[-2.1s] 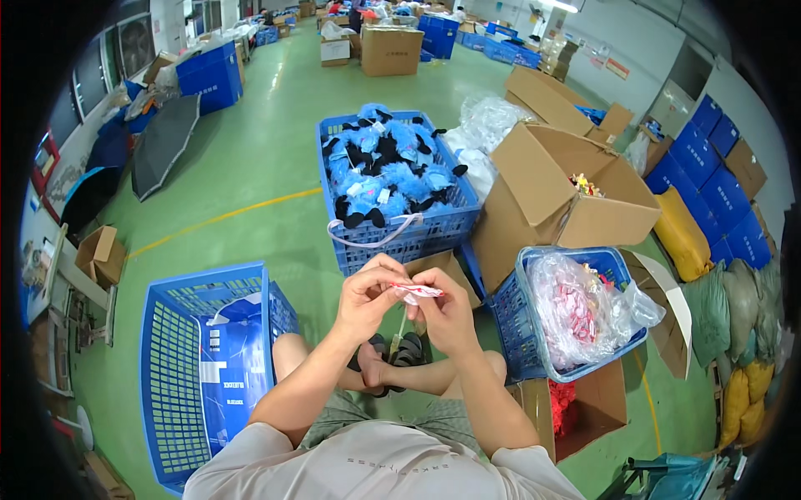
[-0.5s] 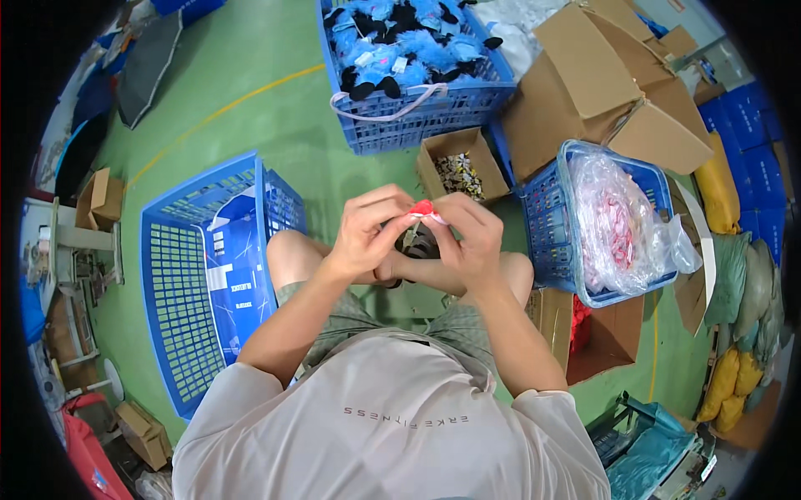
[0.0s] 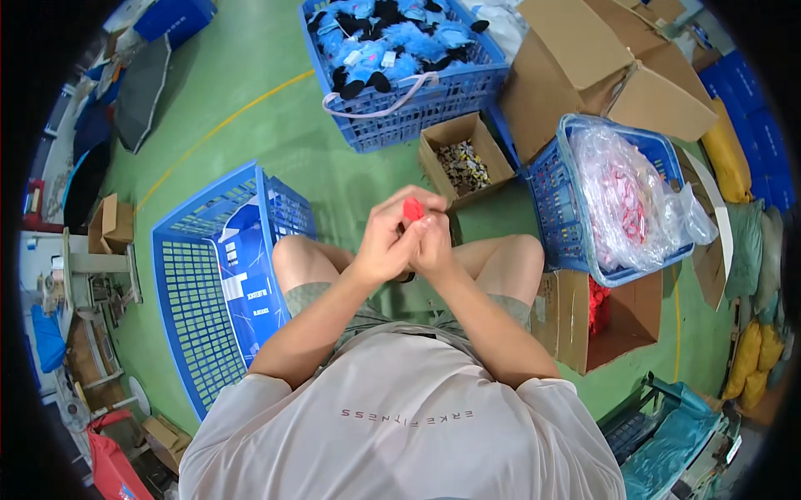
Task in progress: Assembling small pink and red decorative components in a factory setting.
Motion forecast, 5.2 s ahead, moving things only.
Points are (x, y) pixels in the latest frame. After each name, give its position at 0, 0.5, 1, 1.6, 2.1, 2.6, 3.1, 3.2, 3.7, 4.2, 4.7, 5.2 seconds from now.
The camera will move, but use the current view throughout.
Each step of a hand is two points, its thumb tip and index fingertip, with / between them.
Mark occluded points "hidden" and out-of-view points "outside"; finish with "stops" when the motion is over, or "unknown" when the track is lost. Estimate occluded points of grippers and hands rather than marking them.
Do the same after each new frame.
red fabric heart with white lining: (413, 210) (397, 193) (391, 187) (394, 191) (387, 184) (411, 191) (417, 197) (408, 186) (452, 186) (410, 187) (416, 162) (689, 307)
left hand: (434, 225)/(446, 197) (393, 189)/(405, 182) (389, 184)/(397, 178) (411, 199)/(420, 193) (396, 192)/(399, 185) (414, 194)/(417, 192) (417, 207)/(420, 201) (412, 205)/(414, 198) (439, 187)/(440, 189) (401, 185)/(405, 184) (368, 182)/(373, 184) (398, 223)/(402, 218)
right hand: (393, 219)/(394, 212) (401, 204)/(405, 194) (400, 201)/(398, 195) (404, 211)/(396, 203) (414, 199)/(410, 190) (431, 205)/(431, 201) (432, 202)/(429, 195) (426, 197)/(421, 186) (443, 198)/(438, 191) (422, 198)/(424, 193) (438, 183)/(444, 173) (702, 316)/(706, 320)

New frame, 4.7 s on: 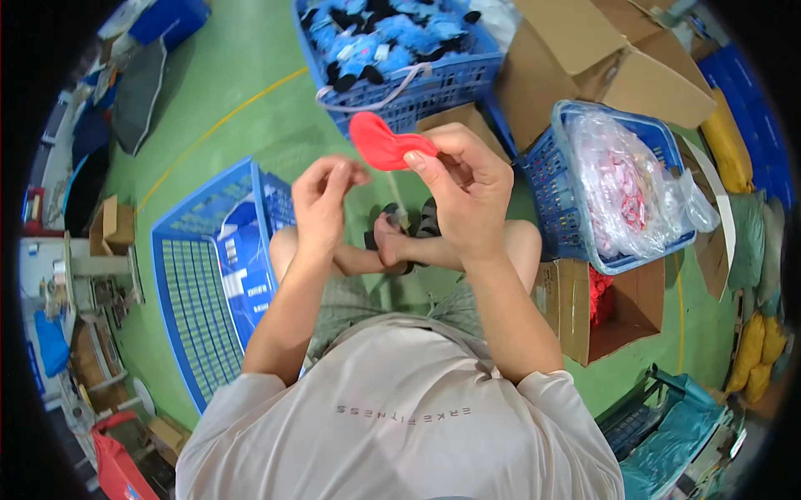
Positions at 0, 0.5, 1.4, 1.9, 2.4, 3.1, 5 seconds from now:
red fabric heart with white lining: (389, 144) (691, 288) hidden hidden hidden hidden hidden
red fabric heart with white lining: hidden hidden hidden (660, 163) (399, 112) (383, 118) (375, 157)
left hand: (350, 170)/(356, 172) (386, 212)/(390, 207) (372, 222)/(377, 209) (349, 212)/(356, 204) (340, 151)/(339, 120) (375, 129)/(372, 118) (373, 149)/(377, 149)
right hand: (413, 164)/(418, 152) (705, 297)/(709, 301) (612, 178)/(611, 172) (647, 165)/(645, 166) (445, 90)/(434, 88) (393, 131)/(394, 120) (390, 168)/(384, 159)

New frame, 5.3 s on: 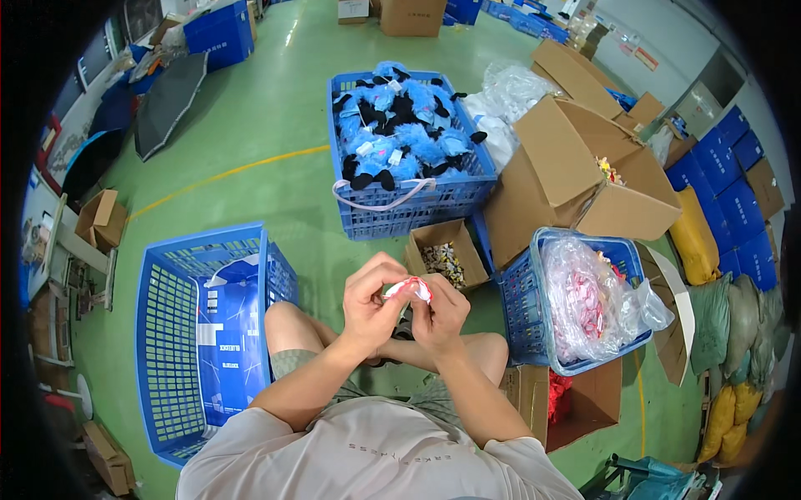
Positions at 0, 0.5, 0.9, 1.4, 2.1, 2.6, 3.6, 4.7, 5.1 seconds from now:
red fabric heart with white lining: (411, 289) (411, 290) (411, 289) (411, 287) (392, 275) (406, 270) (394, 276) (403, 286) (396, 285)
left hand: (410, 285)/(412, 285) (403, 299)/(407, 295) (432, 300)/(446, 291) (409, 288)/(421, 289) (390, 276)/(397, 285) (398, 270)/(400, 281) (399, 278)/(405, 278) (408, 295)/(410, 292) (393, 288)/(394, 282)
right hand: (412, 293)/(409, 286) (420, 299)/(418, 291) (387, 319)/(390, 306) (404, 300)/(408, 289) (397, 283)/(395, 271) (408, 282)/(400, 270) (395, 288)/(390, 282) (417, 300)/(419, 295) (416, 298)/(418, 293)

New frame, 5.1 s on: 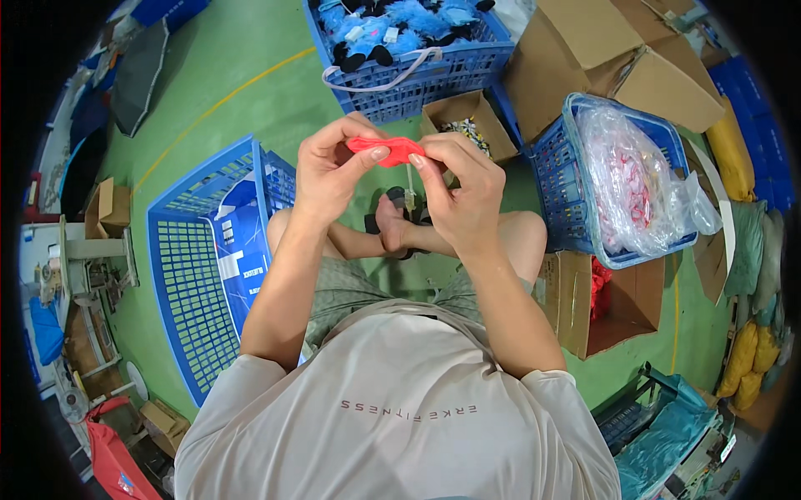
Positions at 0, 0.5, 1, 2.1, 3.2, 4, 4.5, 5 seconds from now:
red fabric heart with white lining: (389, 150) (411, 151) (425, 155) (587, 170) hidden hidden hidden hidden
red fabric heart with white lining: hidden hidden hidden hidden hidden (545, 122) (419, 130) (426, 111)
left hand: (386, 154)/(386, 147) (407, 156)/(409, 155) (407, 164)/(411, 164) (357, 160)/(369, 160) (390, 222)/(394, 221) (402, 192)/(407, 177) (395, 142)/(398, 139) (408, 92)/(420, 91)
right hand: (419, 164)/(419, 155) (429, 164)/(428, 162) (430, 166)/(434, 164) (583, 175)/(583, 167) (621, 177)/(619, 170) (573, 125)/(564, 112) (427, 139)/(427, 125) (424, 129)/(422, 120)

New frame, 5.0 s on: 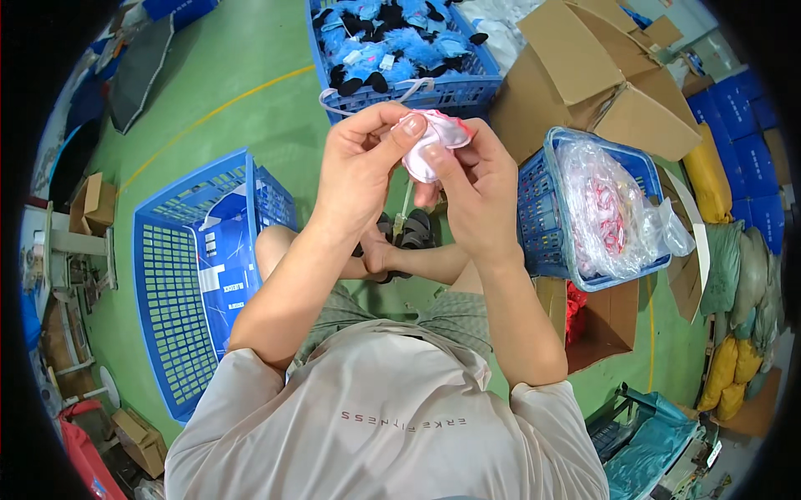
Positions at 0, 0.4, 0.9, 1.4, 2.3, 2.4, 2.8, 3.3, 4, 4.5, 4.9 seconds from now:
red fabric heart with white lining: (431, 141) (420, 131) (397, 158) (411, 178) (419, 190) (417, 176) (408, 177) (404, 181) (391, 159) (391, 171) (388, 174)
left hand: (417, 123)/(427, 123) (409, 122)/(417, 124) (395, 151)/(401, 153) (409, 175)/(410, 173) (409, 177)/(407, 177) (410, 176)/(408, 177) (400, 193)/(402, 195) (419, 199)/(435, 186) (380, 161)/(396, 154) (412, 165)/(420, 162) (418, 174)/(423, 171)
right hand: (427, 157)/(426, 149) (422, 152)/(418, 144) (405, 175)/(405, 171) (408, 188)/(407, 179) (414, 191)/(411, 180) (419, 186)/(415, 178) (419, 200)/(421, 195) (382, 201)/(381, 186) (394, 181)/(400, 178) (397, 188)/(394, 180) (395, 189)/(391, 181)

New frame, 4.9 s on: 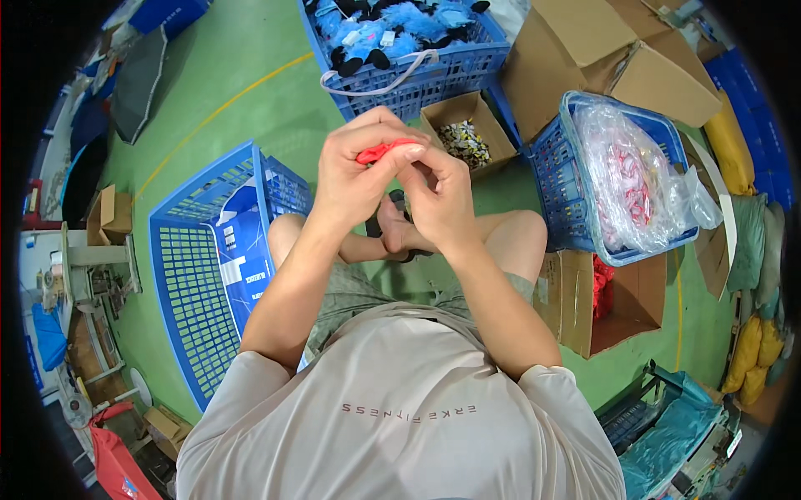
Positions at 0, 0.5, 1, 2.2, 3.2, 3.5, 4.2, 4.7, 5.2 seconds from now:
red fabric heart with white lining: (387, 151) (410, 147) (419, 157) (404, 145) (396, 139) (394, 143) (493, 115) (614, 292) hidden
left hand: (418, 148)/(424, 144) (400, 149)/(406, 147) (406, 159)/(409, 163) (403, 155)/(405, 152) (383, 140)/(384, 133) (385, 145)/(385, 142) (345, 125)/(359, 124) (418, 237)/(421, 240) (432, 238)/(436, 239)
right hand: (398, 166)/(393, 158) (425, 156)/(425, 152) (426, 171)/(426, 170) (425, 154)/(427, 149) (413, 156)/(418, 149) unknown

